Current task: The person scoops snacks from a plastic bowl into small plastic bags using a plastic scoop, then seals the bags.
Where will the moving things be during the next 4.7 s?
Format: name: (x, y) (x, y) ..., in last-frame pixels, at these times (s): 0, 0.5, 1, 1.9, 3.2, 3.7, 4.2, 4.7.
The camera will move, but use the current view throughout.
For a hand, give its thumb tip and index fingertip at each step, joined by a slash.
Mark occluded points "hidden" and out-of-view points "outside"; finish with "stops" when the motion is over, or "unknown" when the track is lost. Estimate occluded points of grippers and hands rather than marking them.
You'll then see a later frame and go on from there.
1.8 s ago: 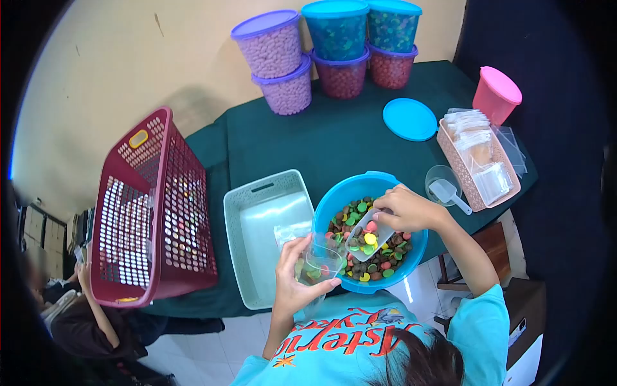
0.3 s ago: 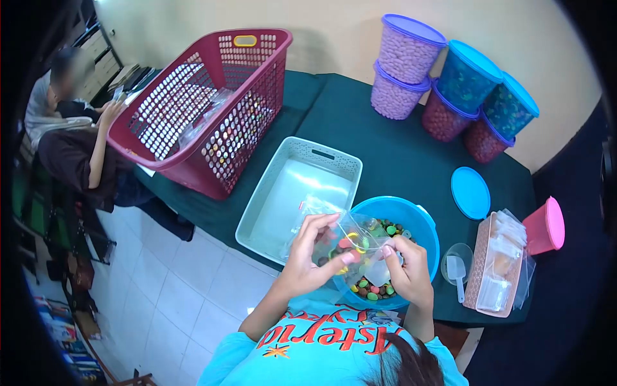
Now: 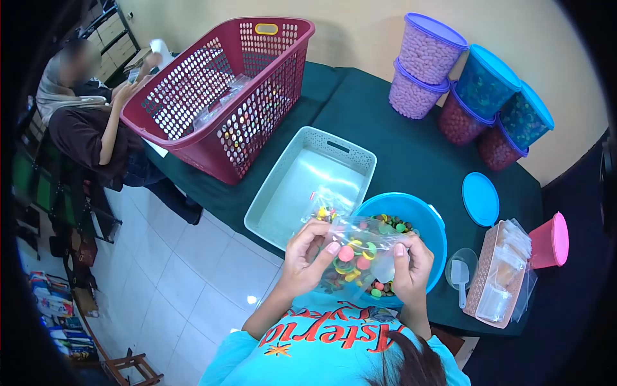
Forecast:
small clear plastic snack bag: (355, 261) (348, 266) (314, 259) (279, 281) (241, 271) (302, 207) (323, 215) (323, 217)
left hand: (337, 249)/(338, 229) (333, 241)/(336, 242) (316, 234)/(322, 233) (291, 264)/(297, 265) (227, 258)/(226, 253) (300, 176)/(295, 181) (315, 190)/(311, 188) (312, 209)/(308, 207)
right hand: (395, 249)/(394, 249) (376, 259)/(377, 256) (347, 254)/(348, 254) (299, 268)/(302, 264) (267, 283)/(268, 281) (314, 256)/(318, 252) (305, 235)/(322, 215) (309, 234)/(326, 214)

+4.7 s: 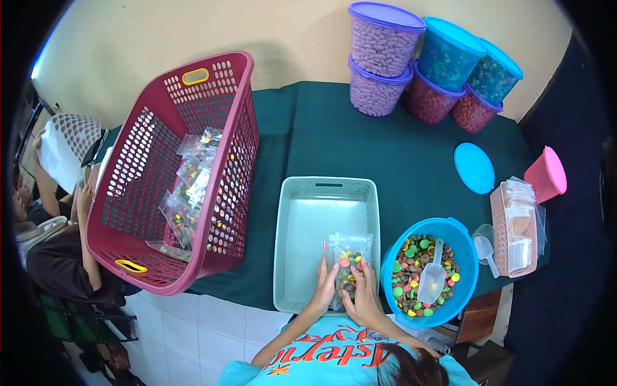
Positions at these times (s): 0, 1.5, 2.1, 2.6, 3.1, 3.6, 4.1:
small clear plastic snack bag: hidden hidden hidden hidden hidden (515, 238) (530, 230)
left hand: (334, 264)/(323, 257) (405, 385)/(417, 352) (464, 345)/(474, 331) (512, 286)/(513, 283) (524, 277)/(526, 272) (525, 267)/(527, 260) (521, 270)/(522, 264)
right hand: (345, 293)/(354, 268) (406, 350)/(400, 344) (502, 375)/(502, 364) (516, 326)/(516, 316) (529, 281)/(529, 272) (516, 254)/(518, 240) (535, 223)/(531, 225)

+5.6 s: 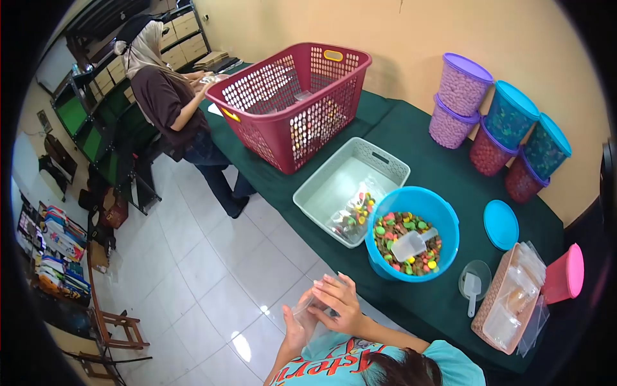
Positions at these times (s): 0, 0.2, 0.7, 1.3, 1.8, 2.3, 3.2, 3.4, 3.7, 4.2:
translucent plastic scoop: (411, 244) (411, 244) (411, 244) (411, 244) (411, 244) (411, 244) (411, 245) (409, 248) (425, 225) (435, 232)
small clear plastic snack bag: (308, 314) (299, 287) (318, 232) (335, 188) (352, 192) (371, 207) (371, 229) (368, 226) (366, 225) (365, 214)
left hand: (278, 306)/(319, 284) (269, 273)/(308, 256) (311, 227)/(333, 220) (314, 185)/(349, 177) (328, 178)/(330, 177) (345, 223)/(373, 189) (366, 256)/(378, 210) (362, 247)/(370, 211) (359, 241)/(369, 212) (349, 225)/(375, 206)
right hand: (312, 309)/(314, 291) (301, 280)/(302, 263) (330, 237)/(331, 229) (336, 205)/(336, 198) (379, 219)/(376, 219) (371, 212)/(369, 212) (431, 242)/(421, 224) (430, 242)/(418, 231) (446, 229)/(444, 221) (446, 232)/(445, 230)

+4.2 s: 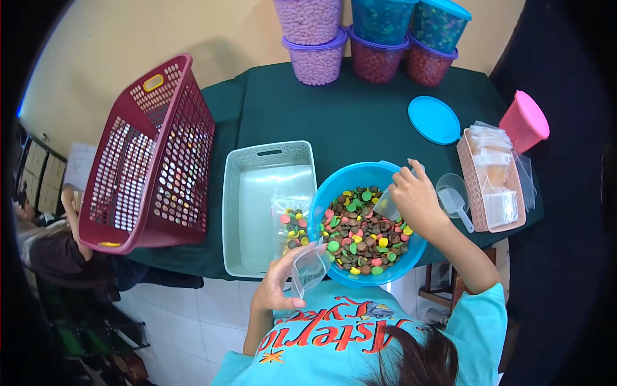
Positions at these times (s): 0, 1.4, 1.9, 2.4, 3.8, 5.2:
translucent plastic scoop: (389, 203) (350, 215) (347, 230) (360, 218) (367, 194) (343, 222)
small clear plastic snack bag: (308, 270) (261, 257) (282, 269) (301, 248) (252, 246) (290, 248)
left hand: (305, 306)/(310, 243) (253, 284)/(270, 228) (296, 299)/(273, 243) (316, 280)/(301, 227) (232, 254)/(259, 206) (269, 271)/(303, 224)
right hand: (402, 196)/(399, 194) (369, 223)/(347, 205) (369, 240)/(343, 217) (386, 231)/(362, 201) (381, 200)/(372, 183) (364, 236)/(349, 212)

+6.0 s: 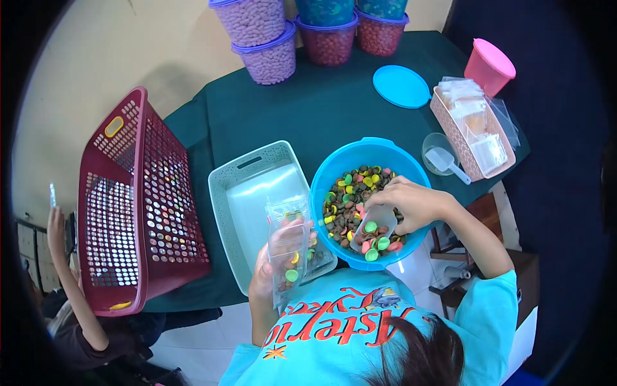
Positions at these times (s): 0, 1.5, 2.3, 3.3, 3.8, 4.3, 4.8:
translucent plastic scoop: (375, 228) (378, 194) (386, 218) (360, 205) stops
small clear plastic snack bag: (289, 259) (348, 223) (287, 240) (347, 249) (352, 257) (347, 276) (310, 293)
left hand: (266, 268)/(298, 220) (376, 241)/(343, 190) (217, 231)/(280, 184) (309, 237)/(312, 237) (322, 248)/(321, 244) (337, 265)/(334, 261) (309, 287)/(307, 279)
right hand: (398, 230)/(370, 211) (409, 188)/(371, 159) (383, 243)/(374, 194) (360, 223)/(359, 220) (367, 238)/(367, 233) (357, 265)/(359, 260) (316, 283)/(314, 277)

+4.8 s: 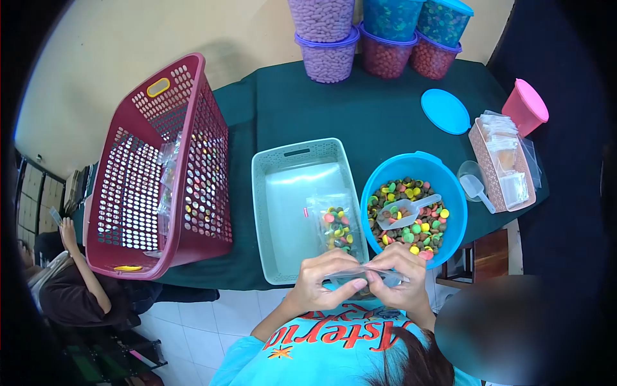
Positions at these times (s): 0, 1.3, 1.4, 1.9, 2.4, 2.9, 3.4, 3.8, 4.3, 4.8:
small clear plastic snack bag: (362, 283) (376, 330) (389, 326) (325, 282) (334, 236) (333, 234) (322, 234) (331, 233) (290, 230) (297, 238)
left hand: (361, 277)/(362, 269) (352, 342)/(343, 328) (352, 335)/(344, 319) (302, 274)/(303, 271) (317, 228)/(316, 227) (335, 226)/(308, 203) (309, 221)/(296, 202) (318, 225)/(297, 204) (272, 216)/(257, 197) (301, 235)/(283, 213)
right hand: (368, 274)/(370, 267) (409, 326)/(420, 322) (417, 319)/(429, 313) (409, 284)/(413, 277) (399, 276)/(402, 271) (389, 281)/(391, 278) (386, 274)/(389, 273) (384, 278)/(388, 275) (386, 281)/(390, 276) (387, 285)/(389, 279)

